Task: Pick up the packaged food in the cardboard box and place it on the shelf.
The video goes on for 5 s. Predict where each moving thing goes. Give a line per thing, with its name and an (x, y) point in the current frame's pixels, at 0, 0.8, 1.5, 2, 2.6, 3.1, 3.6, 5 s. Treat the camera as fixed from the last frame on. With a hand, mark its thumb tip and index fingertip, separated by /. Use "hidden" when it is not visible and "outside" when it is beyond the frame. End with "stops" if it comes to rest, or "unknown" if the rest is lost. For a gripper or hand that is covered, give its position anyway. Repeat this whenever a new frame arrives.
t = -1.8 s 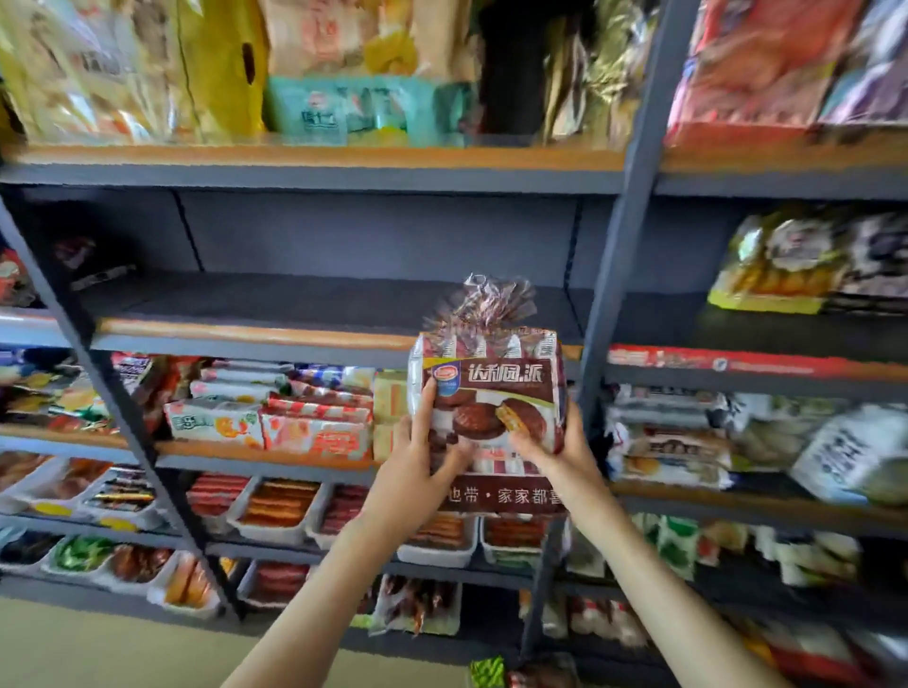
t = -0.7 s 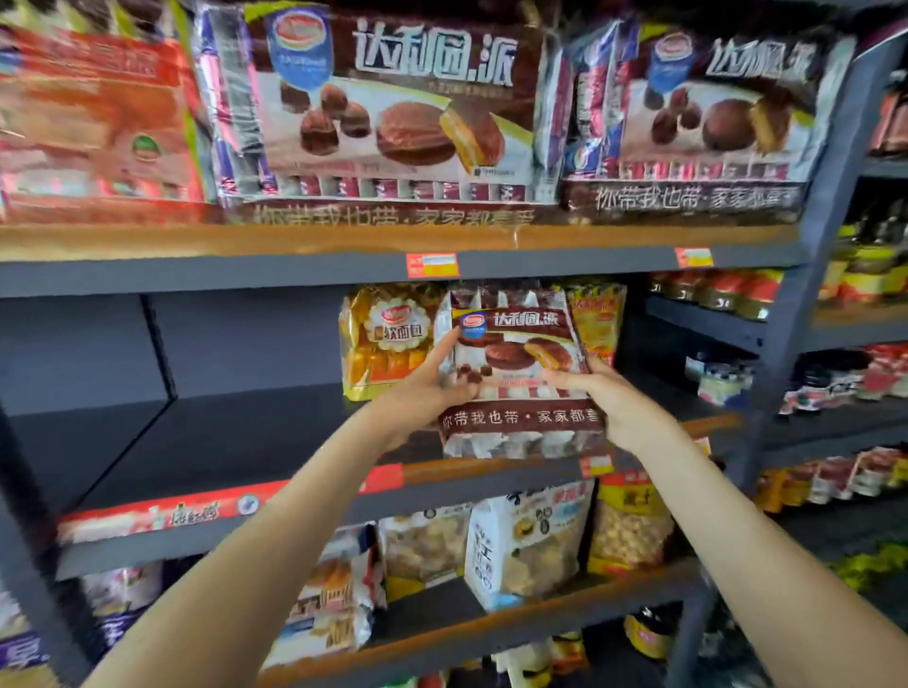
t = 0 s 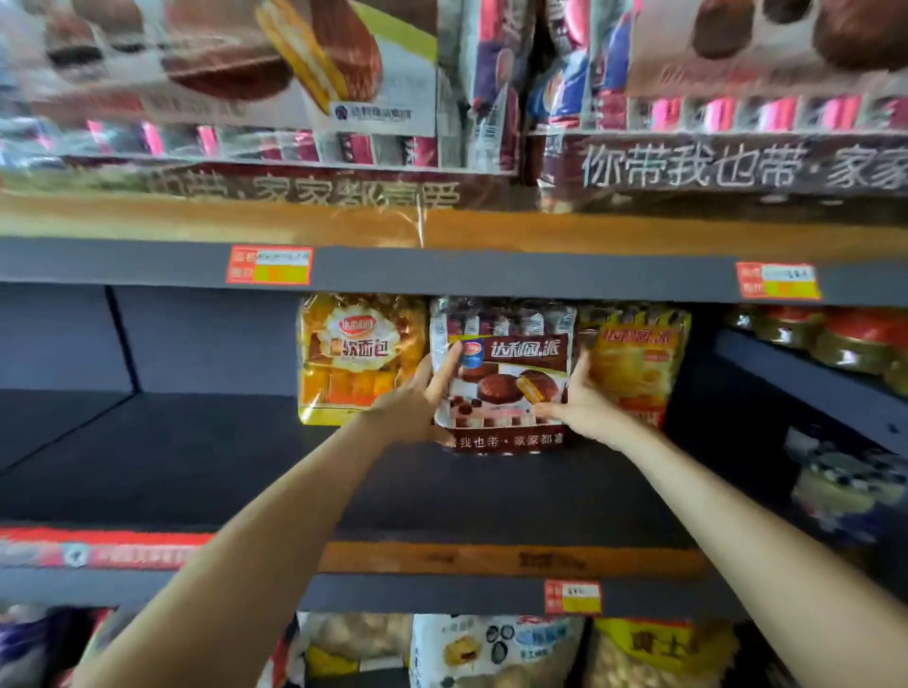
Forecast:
left hand: (461, 440)/(449, 335) (461, 440)/(439, 408) outside unknown
right hand: (526, 409)/(585, 344) (502, 407)/(516, 399) outside outside outside outside outside outside

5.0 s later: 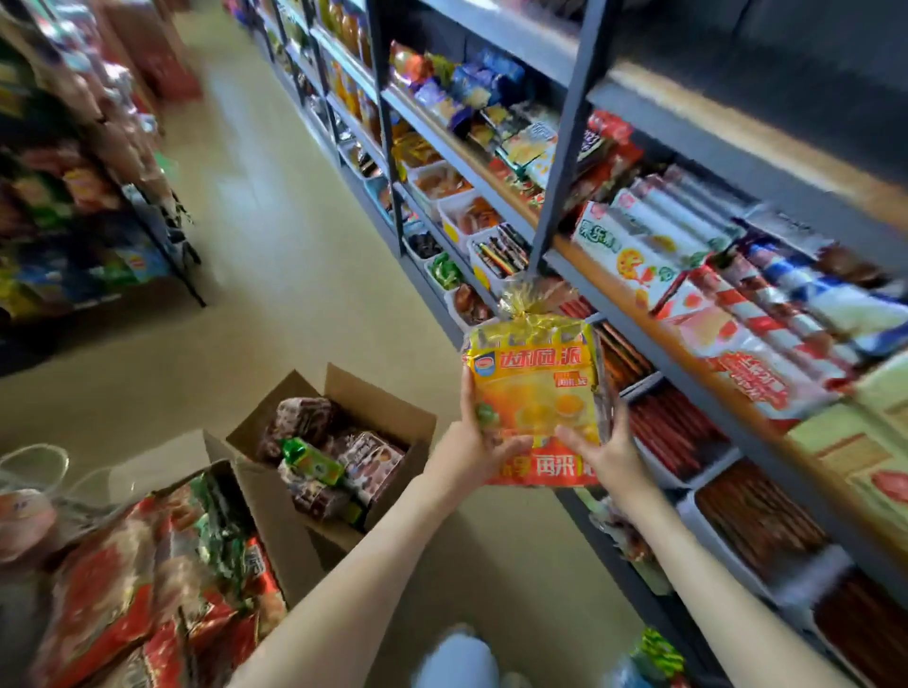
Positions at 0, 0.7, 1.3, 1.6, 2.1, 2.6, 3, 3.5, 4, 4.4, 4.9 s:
yellow egg pie bag: (536, 401) outside hidden hidden hidden hidden hidden hidden hidden hidden hidden
left hand: (536, 437)/(467, 358) outside unknown
right hand: (547, 425)/(596, 382) outside unknown

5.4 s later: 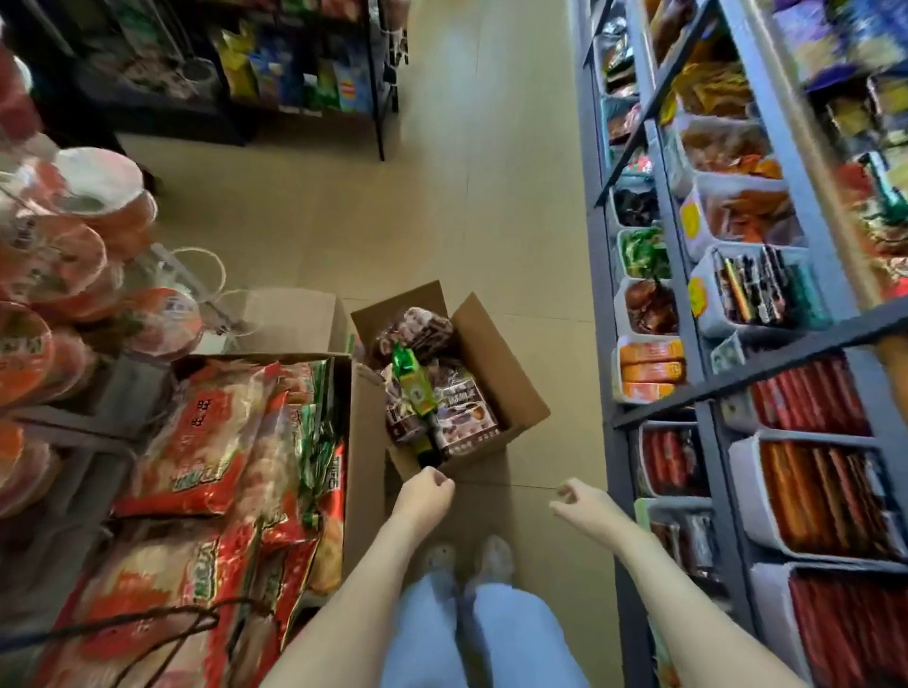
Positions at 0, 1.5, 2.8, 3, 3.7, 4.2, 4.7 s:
brown chocolate pie bag: (461, 409) (475, 399) outside outside hidden hidden hidden
white and brown chocolate pie bag: (402, 411) (403, 408) (791, 464) outside hidden hidden hidden
left hand: (447, 478)/(447, 484) (427, 401)/(399, 409) (832, 581)/(821, 528) outside unknown
right hand: (549, 500)/(557, 490) (474, 404)/(494, 394) outside outside unknown

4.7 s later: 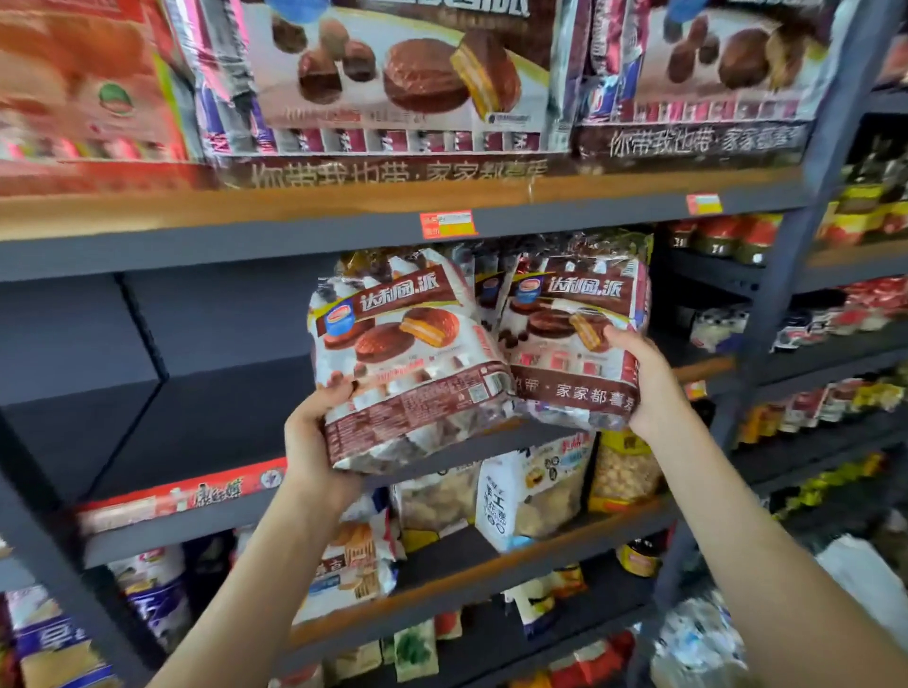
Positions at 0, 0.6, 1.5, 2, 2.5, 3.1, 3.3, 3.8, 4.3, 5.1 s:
brown chocolate pie bag: (573, 335) (537, 316) (542, 314) (597, 270) hidden hidden hidden hidden hidden hidden
white and brown chocolate pie bag: (409, 360) (410, 343) (433, 336) (506, 345) (560, 341) (557, 312) (551, 318) (536, 318) (536, 322) (537, 330)
left hand: (359, 387)/(377, 363) (400, 366)/(407, 341) (429, 366)/(429, 341) (516, 400)/(493, 368) (536, 337)/(515, 333) (539, 306)/(522, 292) (540, 314)/(490, 283) (548, 355)/(488, 308) (535, 360)/(476, 293) (528, 341)/(481, 305)
right hand: (599, 332)/(597, 325) (559, 320)/(559, 286) (570, 309)/(585, 288) (573, 307)/(540, 305) (604, 316)/(581, 296) (605, 296)/(584, 271) (595, 307)/(582, 276) (569, 349)/(577, 286) (566, 355)/(577, 295) (570, 334)/(576, 300)

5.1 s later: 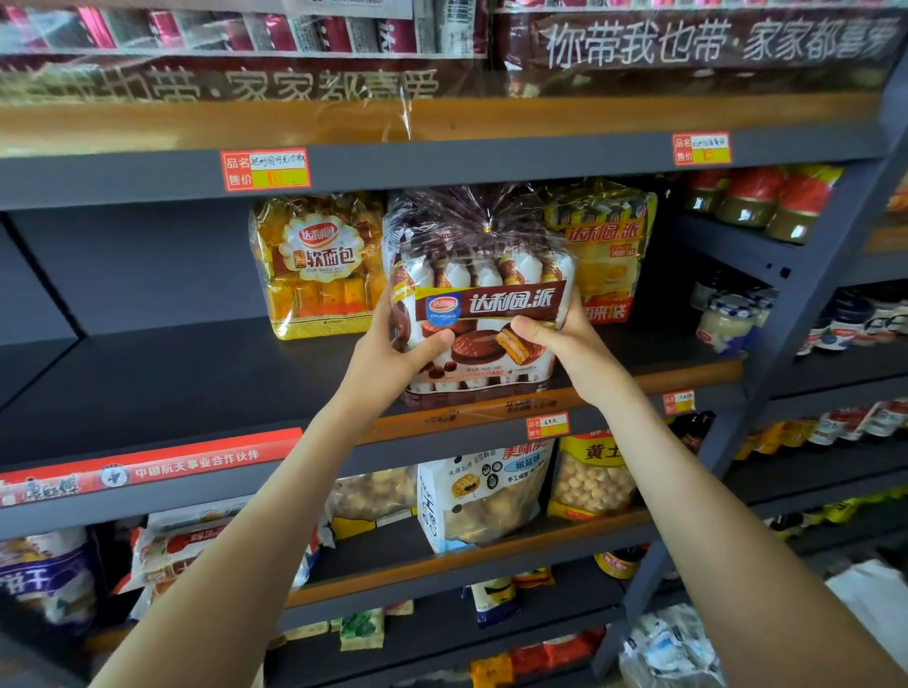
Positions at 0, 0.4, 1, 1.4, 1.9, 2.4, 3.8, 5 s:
white and brown chocolate pie bag: (482, 312) (486, 308) (469, 325) stops
left hand: (448, 331)/(403, 279) (472, 354)/(471, 295) (401, 434)/(373, 377) outside outside unknown
right hand: (512, 325)/(531, 278) (512, 330)/(566, 268) (462, 424)/(472, 376) outside outside outside outside outside

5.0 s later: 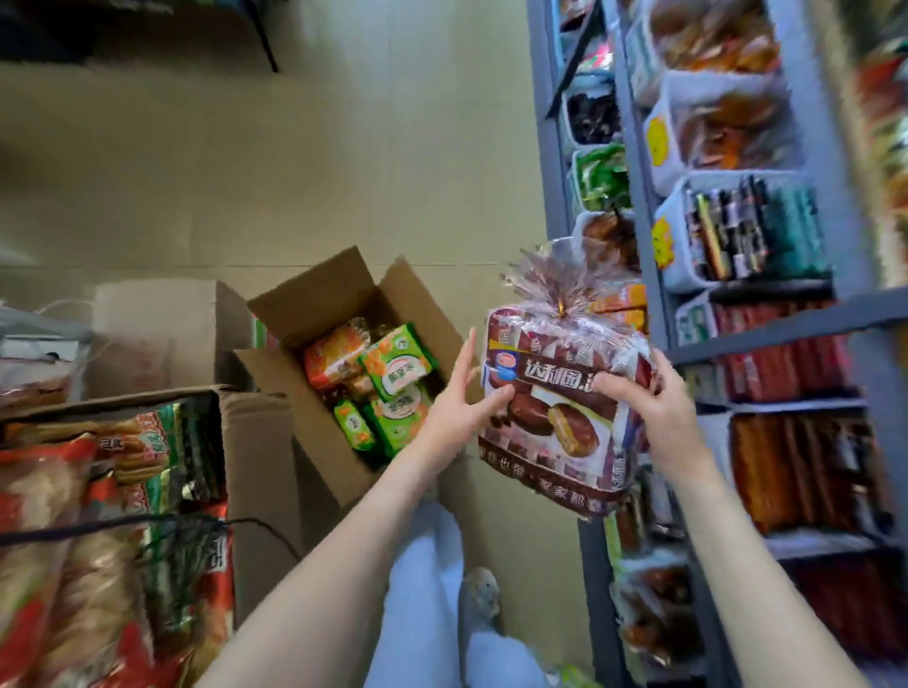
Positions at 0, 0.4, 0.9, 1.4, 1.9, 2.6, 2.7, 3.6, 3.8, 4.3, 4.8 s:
brown chocolate pie bag: (562, 407) (678, 626) outside hidden hidden hidden hidden hidden hidden hidden hidden
left hand: (523, 388)/(481, 331) (709, 661)/(642, 533) outside unknown
right hand: (590, 379)/(609, 344) (765, 681)/(812, 617) outside unknown

